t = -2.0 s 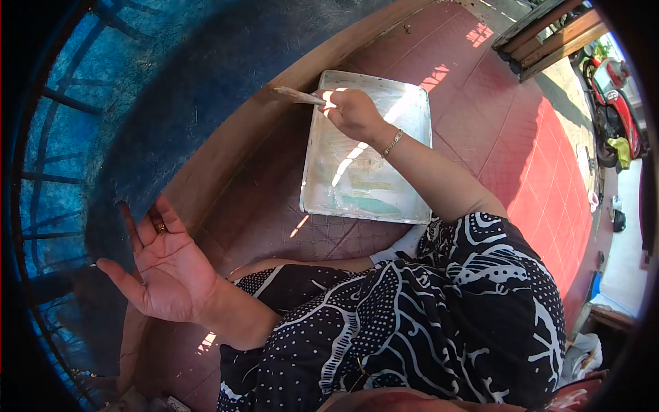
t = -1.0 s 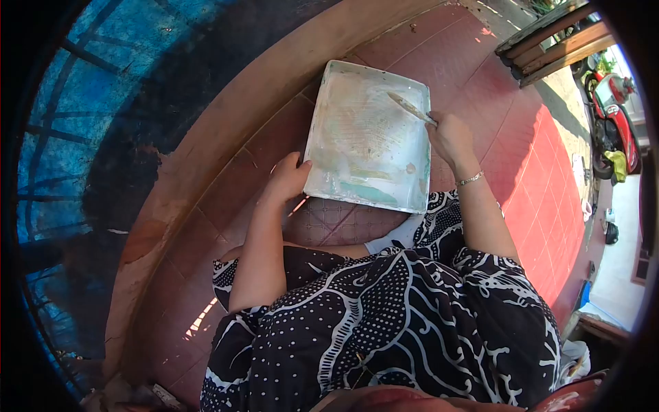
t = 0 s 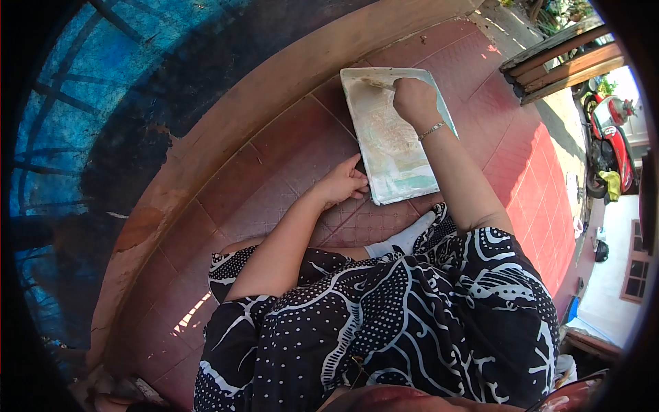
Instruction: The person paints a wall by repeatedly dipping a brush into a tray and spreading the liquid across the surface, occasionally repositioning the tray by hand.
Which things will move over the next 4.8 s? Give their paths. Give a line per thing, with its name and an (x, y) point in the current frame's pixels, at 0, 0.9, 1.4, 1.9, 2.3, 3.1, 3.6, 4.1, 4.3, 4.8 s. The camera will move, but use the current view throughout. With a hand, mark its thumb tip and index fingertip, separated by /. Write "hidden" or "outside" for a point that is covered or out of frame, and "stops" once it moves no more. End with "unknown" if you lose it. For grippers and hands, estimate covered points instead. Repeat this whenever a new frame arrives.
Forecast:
paintbrush: (383, 85) (358, 106) (400, 91) (361, 102) (407, 98) (378, 127) (393, 44) (282, 116) (315, 78) (402, 32)
left hand: (366, 178)/(363, 152) (368, 158)/(369, 162) (358, 150)/(359, 149) (369, 157)/(350, 136) (368, 156)/(356, 140) (365, 156)/(359, 144) (363, 155)/(358, 143) (359, 153)/(361, 152) (356, 166)/(352, 158) (357, 163)/(355, 155)
right hand: (402, 88)/(400, 89) (377, 115)/(376, 113) (420, 95)/(418, 102) (378, 105)/(381, 106) (424, 101)/(426, 110) (399, 132)/(399, 130) (397, 57)/(399, 54) (313, 131)/(310, 118) (343, 91)/(342, 79) (402, 45)/(406, 41)

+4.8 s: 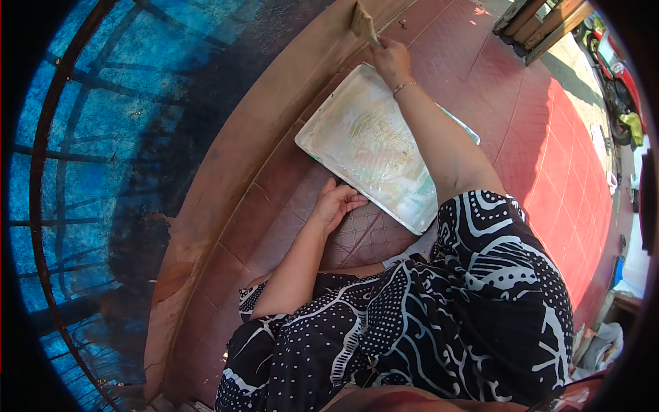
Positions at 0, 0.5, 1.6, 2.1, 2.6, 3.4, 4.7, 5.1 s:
white paint tray: (385, 144) (388, 146) (386, 145) (382, 145) (383, 146) (378, 149) (377, 144) (363, 151)
paintbrush: (368, 28) (271, 130) (260, 156) (398, 22) (330, 72) (376, 40) (229, 192) (201, 236)
left hand: (353, 184)/(352, 175) (355, 193)/(351, 177) (351, 183)/(343, 173) (352, 182)/(342, 172) (347, 181)/(334, 171) (339, 171)/(325, 166) (370, 191)/(371, 173) (374, 206)/(365, 179)
right hand: (372, 42)/(376, 36) (302, 132)/(295, 119) (290, 156)/(284, 145) (404, 35)/(407, 32) (340, 88)/(343, 82) (377, 55)/(381, 53) (252, 211)/(250, 191) (221, 240)/(217, 229)

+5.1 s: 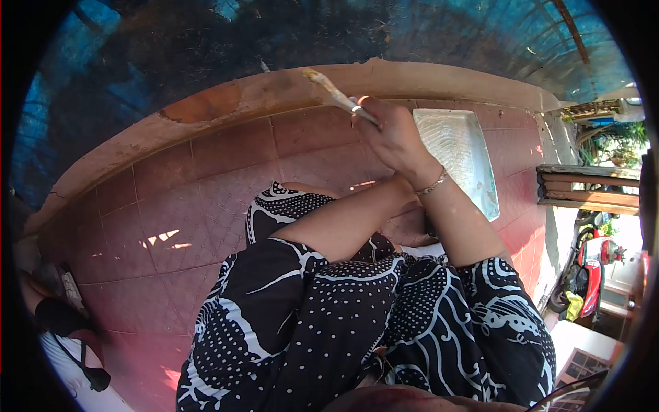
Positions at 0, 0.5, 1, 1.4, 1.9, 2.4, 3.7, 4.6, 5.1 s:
paintbrush: (336, 95) (277, 102) (312, 95) (299, 85) (313, 102) (358, 95) (235, 124) (291, 109) (469, 97)
left hand: (431, 201)/(435, 179) (430, 196)/(426, 172) (435, 188)/(427, 165) (434, 179)/(426, 157) (432, 178)/(428, 156) (443, 171)/(442, 151) (427, 165)/(424, 140) (450, 179)/(447, 156) (433, 188)/(426, 146)
right hand: (360, 117)/(358, 106) (304, 110)/(305, 98) (334, 110)/(333, 103) (309, 94)/(309, 82) (341, 118)/(339, 109) (380, 114)/(377, 101) (274, 130)/(252, 118) (333, 117)/(310, 101) (491, 113)/(484, 102)

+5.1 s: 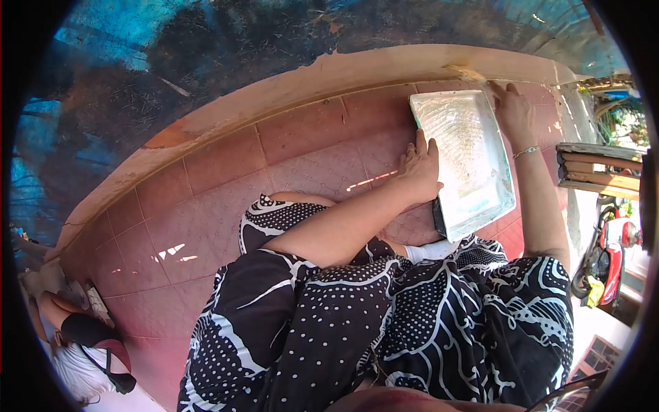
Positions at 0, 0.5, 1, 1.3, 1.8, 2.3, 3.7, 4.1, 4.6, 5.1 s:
white paint tray: (463, 162) (465, 162) (463, 153) (464, 150) (467, 159) (465, 146) (464, 151) (471, 152) (467, 151) (465, 153)
paintbrush: (474, 76) (473, 76) (241, 127) (231, 126) (481, 75) (194, 146) (220, 143) (348, 93) (229, 113) (283, 106)
left hand: (438, 184)/(428, 137) (436, 180)/(424, 135) (426, 172)/(431, 149) (428, 167)/(431, 144) (440, 184)/(428, 134) (434, 164)/(427, 148) (418, 151)/(410, 128) (440, 160)/(434, 130) (437, 169)/(425, 124) (437, 159)/(419, 125)
right hand: (501, 94)/(491, 81) (486, 77)/(487, 79) (283, 138)/(284, 133) (279, 124)/(265, 112) (505, 89)/(501, 83) (237, 144)/(230, 134) (274, 145)/(271, 129) (366, 116)/(367, 106) (251, 118)/(251, 105) (326, 120)/(330, 106)

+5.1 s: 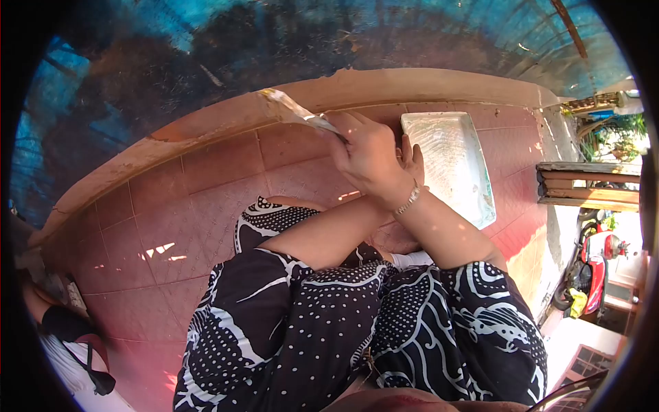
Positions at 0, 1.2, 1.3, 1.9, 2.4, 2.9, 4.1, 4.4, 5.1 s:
paintbrush: (297, 111) (440, 102) (400, 114) (527, 116) (470, 106) (499, 96) (512, 117) (473, 103) (479, 101)
left hand: (425, 173)/(408, 141) (422, 177)/(409, 149) (425, 184)/(418, 160) (414, 166)/(393, 144) (411, 159)/(390, 140) (411, 167)/(393, 142) (406, 151)/(393, 149) (413, 152)/(398, 146) (400, 157)/(387, 143)
right hand: (334, 127)/(338, 115) (438, 132)/(443, 128) (426, 145)/(431, 134) (523, 126)/(523, 129) (474, 133)/(477, 129) (494, 111)/(495, 114) (510, 121)/(506, 125) (473, 110)/(469, 113) (474, 107)/(470, 109)

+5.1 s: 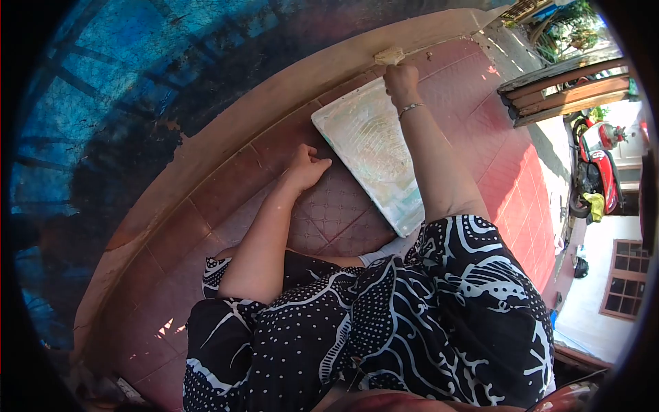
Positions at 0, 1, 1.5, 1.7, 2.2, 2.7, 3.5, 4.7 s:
white paint tray: (383, 152) (383, 152) (383, 152) (383, 152) (384, 150) (390, 152) (402, 141) (415, 161)
paintbrush: (390, 58) (439, 165) (458, 194) (461, 211) (455, 194) (451, 192) (453, 189) (467, 143)
left hand: (326, 158)/(312, 149) (296, 174)/(280, 165) (325, 159)/(316, 161) (317, 136)/(309, 140) (306, 108)/(299, 113) (322, 131)/(323, 132) (359, 143)/(355, 134) (333, 148)/(333, 158)
right hand: (388, 66)/(385, 70) (461, 184)/(452, 175) (481, 218)/(469, 205) (481, 230)/(470, 217) (476, 217)/(463, 203) (473, 215)/(459, 201) (474, 215)/(462, 200) (469, 136)/(470, 136)

